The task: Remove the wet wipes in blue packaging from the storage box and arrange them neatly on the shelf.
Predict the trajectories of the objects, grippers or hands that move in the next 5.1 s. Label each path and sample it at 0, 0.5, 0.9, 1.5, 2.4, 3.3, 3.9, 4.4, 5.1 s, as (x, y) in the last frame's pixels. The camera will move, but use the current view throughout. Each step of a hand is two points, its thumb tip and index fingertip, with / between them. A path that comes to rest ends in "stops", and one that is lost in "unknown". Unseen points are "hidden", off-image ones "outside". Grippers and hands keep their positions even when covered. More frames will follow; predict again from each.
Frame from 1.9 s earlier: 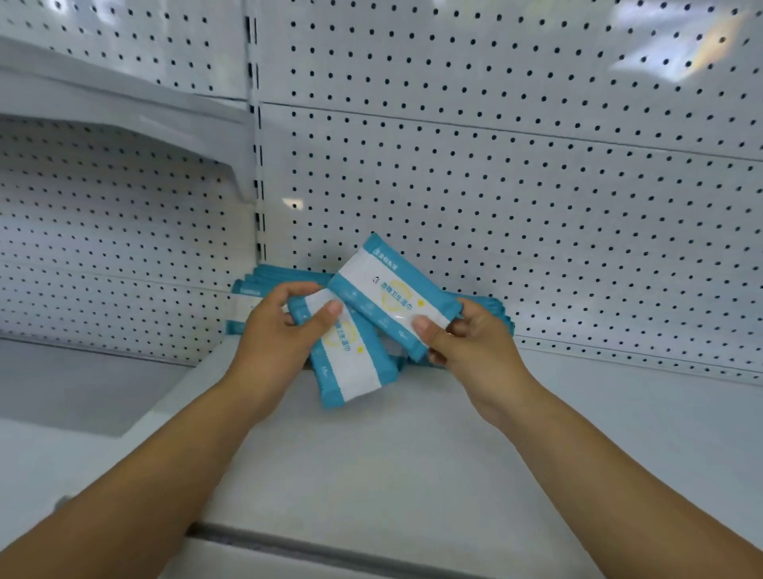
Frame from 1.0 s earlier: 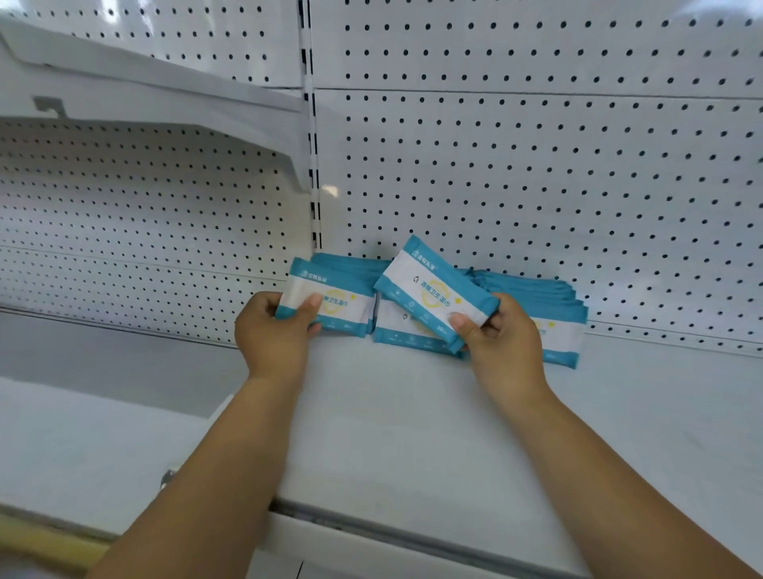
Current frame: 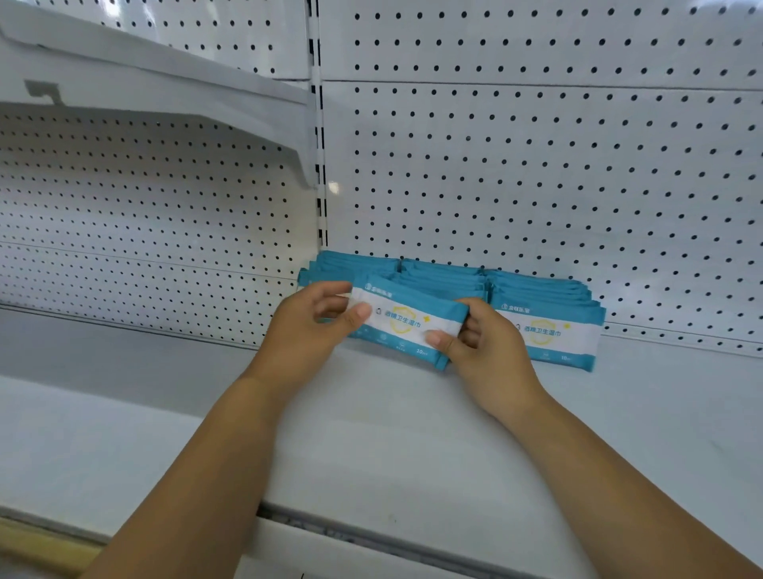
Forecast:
blue and white wet wipe pack: (405, 320) (383, 325) (342, 315) stops
left hand: (367, 307)/(359, 289) (373, 322)/(373, 301) (327, 308)/(319, 291) (326, 324)/(285, 281) (574, 368)/(538, 316) unknown
right hand: (427, 335)/(437, 312) (417, 353)/(429, 342) (430, 349)/(437, 330) (439, 345)/(447, 302) (661, 375)/(683, 315) unknown

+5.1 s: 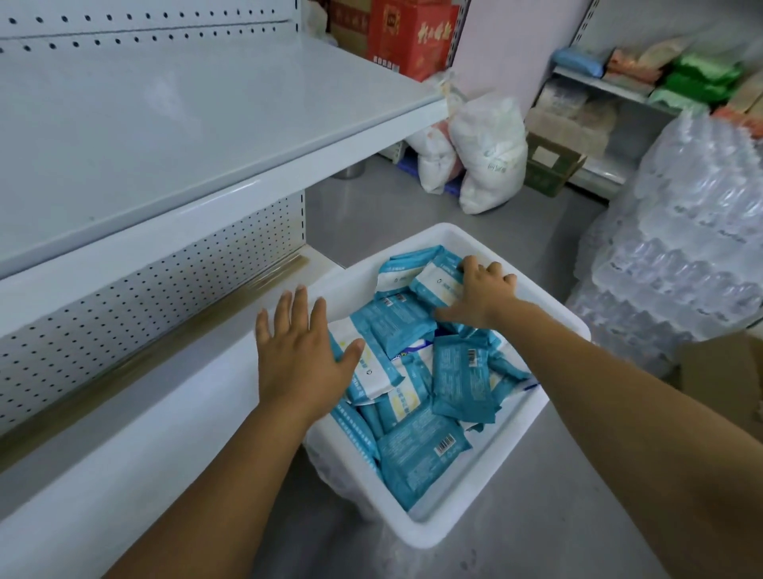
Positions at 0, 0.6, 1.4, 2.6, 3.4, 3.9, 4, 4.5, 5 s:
blue and white wet wipe pack: (440, 283) (424, 304) (368, 326) outside hidden hidden hidden hidden hidden
blue and white wet wipe pack: hidden hidden (450, 280) (88, 96) hidden hidden hidden outside hidden
left hand: (359, 333)/(319, 290) (366, 315)/(350, 305) (359, 320)/(341, 323) outside unknown
right hand: (429, 311)/(462, 271) (418, 302)/(421, 306) (458, 287)/(484, 281) (99, 68)/(132, 93) unknown

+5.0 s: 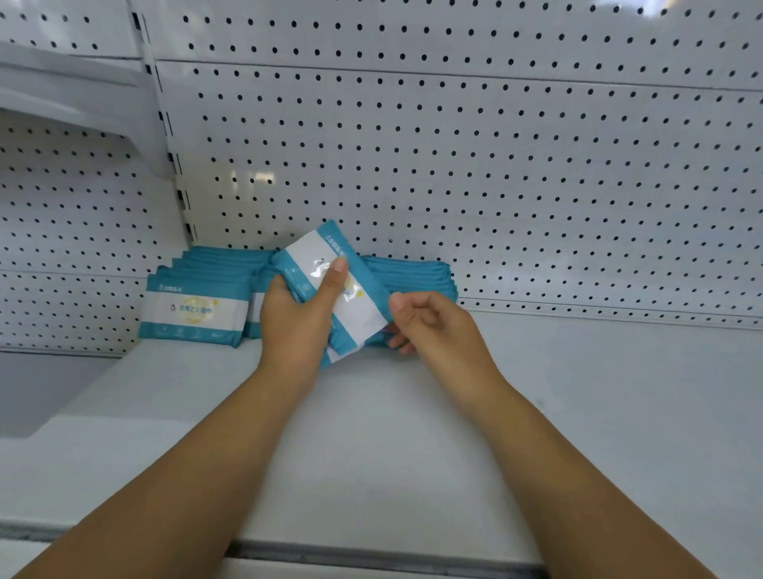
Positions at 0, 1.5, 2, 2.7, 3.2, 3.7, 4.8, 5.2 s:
blue and white wet wipe pack: (336, 286) (406, 324) stops
blue and white wet wipe pack: (334, 340) (314, 293) (366, 304) (299, 313) (307, 316) stops
left hand: (340, 259)/(323, 261) (294, 257)/(285, 270) (343, 274)/(347, 278) (280, 303)/(270, 301) (283, 316)/(241, 268) (308, 322)/(262, 272) outside outside
right hand: (391, 300)/(389, 310) (415, 315)/(439, 281) (395, 315)/(405, 314) (410, 323)/(458, 288) (409, 331)/(453, 294) (413, 331)/(455, 295) outside outside

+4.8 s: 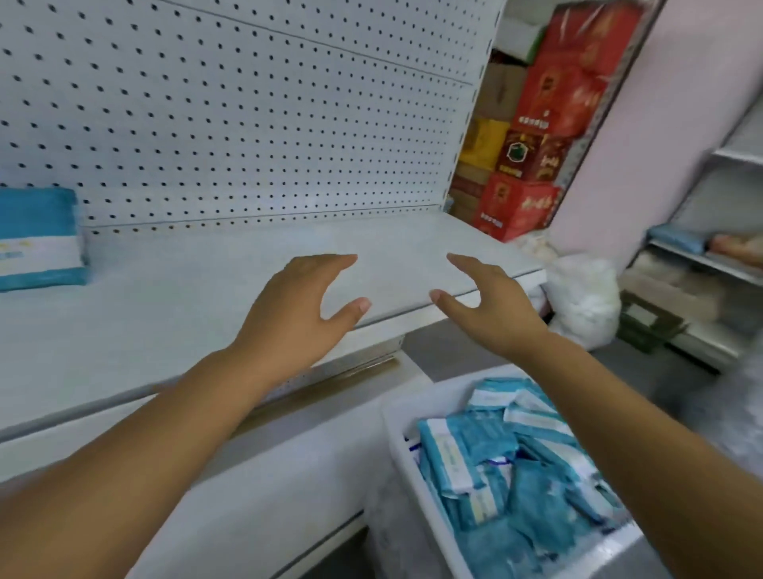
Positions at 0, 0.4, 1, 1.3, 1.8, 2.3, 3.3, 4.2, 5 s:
blue and white wet wipe pack: (483, 435) (483, 435) (478, 431) (481, 431) (515, 434) (470, 419) (251, 279) outside outside
blue and white wet wipe pack: hidden hidden hidden hidden hidden (453, 411) (189, 269) outside outside
left hand: (367, 297)/(356, 249) (464, 409)/(450, 378) (445, 421)/(414, 382) (443, 417)/(413, 381) (478, 407)/(462, 409) (485, 393)/(490, 408) (217, 229)/(226, 231) outside outside
right hand: (434, 292)/(447, 254) (520, 410)/(529, 408) (484, 428)/(506, 431) (485, 425)/(503, 427) (536, 441)/(537, 439) (499, 454)/(489, 431) (255, 249)/(276, 237) outside outside

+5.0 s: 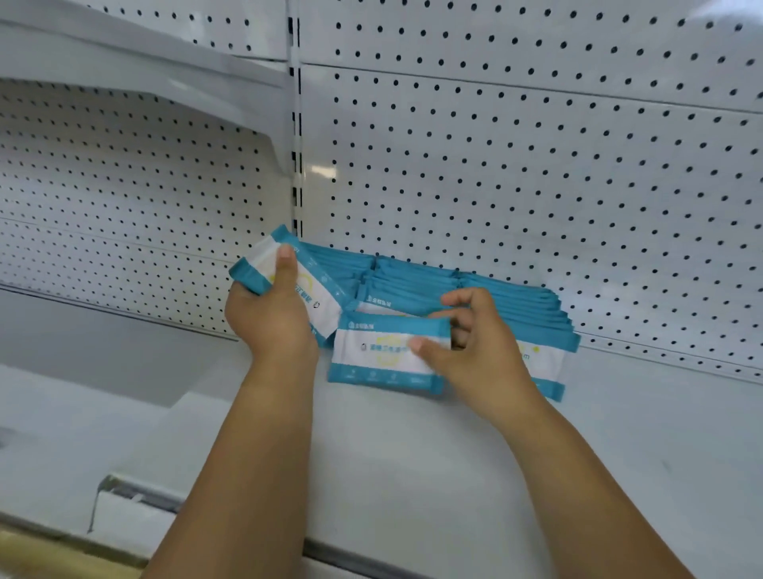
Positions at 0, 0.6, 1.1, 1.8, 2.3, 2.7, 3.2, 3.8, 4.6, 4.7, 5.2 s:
blue and white wet wipe pack: (389, 351) (397, 333) stops
blue and white wet wipe pack: (294, 283) (298, 290) (391, 306) (426, 322) (298, 319) (306, 314) (315, 316) stops
left hand: (288, 248)/(284, 259) (294, 253)/(281, 266) (358, 250)/(384, 271) (419, 322)/(401, 295) (287, 305)/(279, 282) (310, 308)/(278, 276) (317, 312)/(267, 259) (350, 323)/(331, 280) outside outside unknown
right hand: (409, 341)/(436, 308) (411, 332)/(416, 306) (410, 307)/(412, 298) (459, 292)/(457, 296) (397, 343)/(408, 316) (396, 350)/(409, 293) (398, 355)/(417, 295) (472, 377)/(497, 315) outside unknown

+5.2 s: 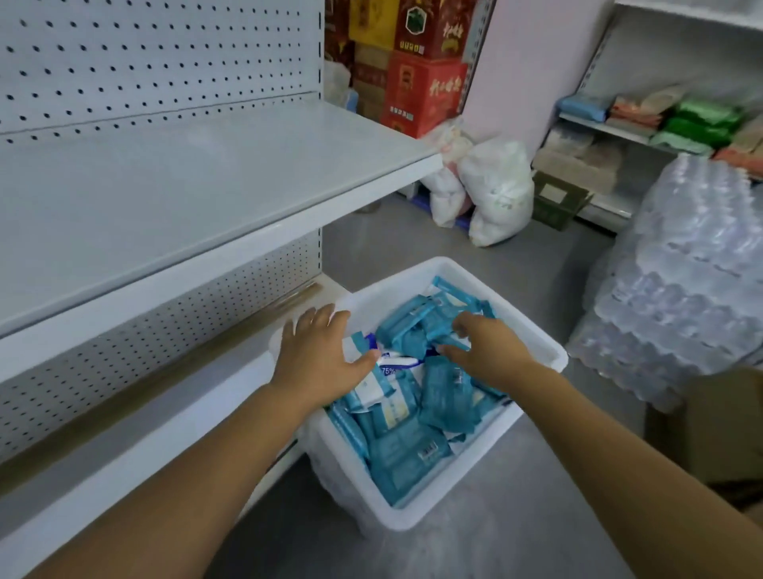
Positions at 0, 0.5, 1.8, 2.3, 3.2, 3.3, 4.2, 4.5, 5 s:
blue and white wet wipe pack: (449, 394) (443, 388) (356, 369) (331, 269) outside outside outside outside outside
blue and white wet wipe pack: hidden hidden hidden (300, 263) outside outside outside outside outside
left hand: (379, 350)/(348, 311) (361, 351)/(330, 314) (311, 334)/(280, 322) (289, 262)/(305, 271) outside outside outside outside outside
right hand: (440, 347)/(454, 328) (435, 391)/(464, 370) (348, 376)/(365, 364) (346, 267)/(344, 263) outside outside outside outside outside

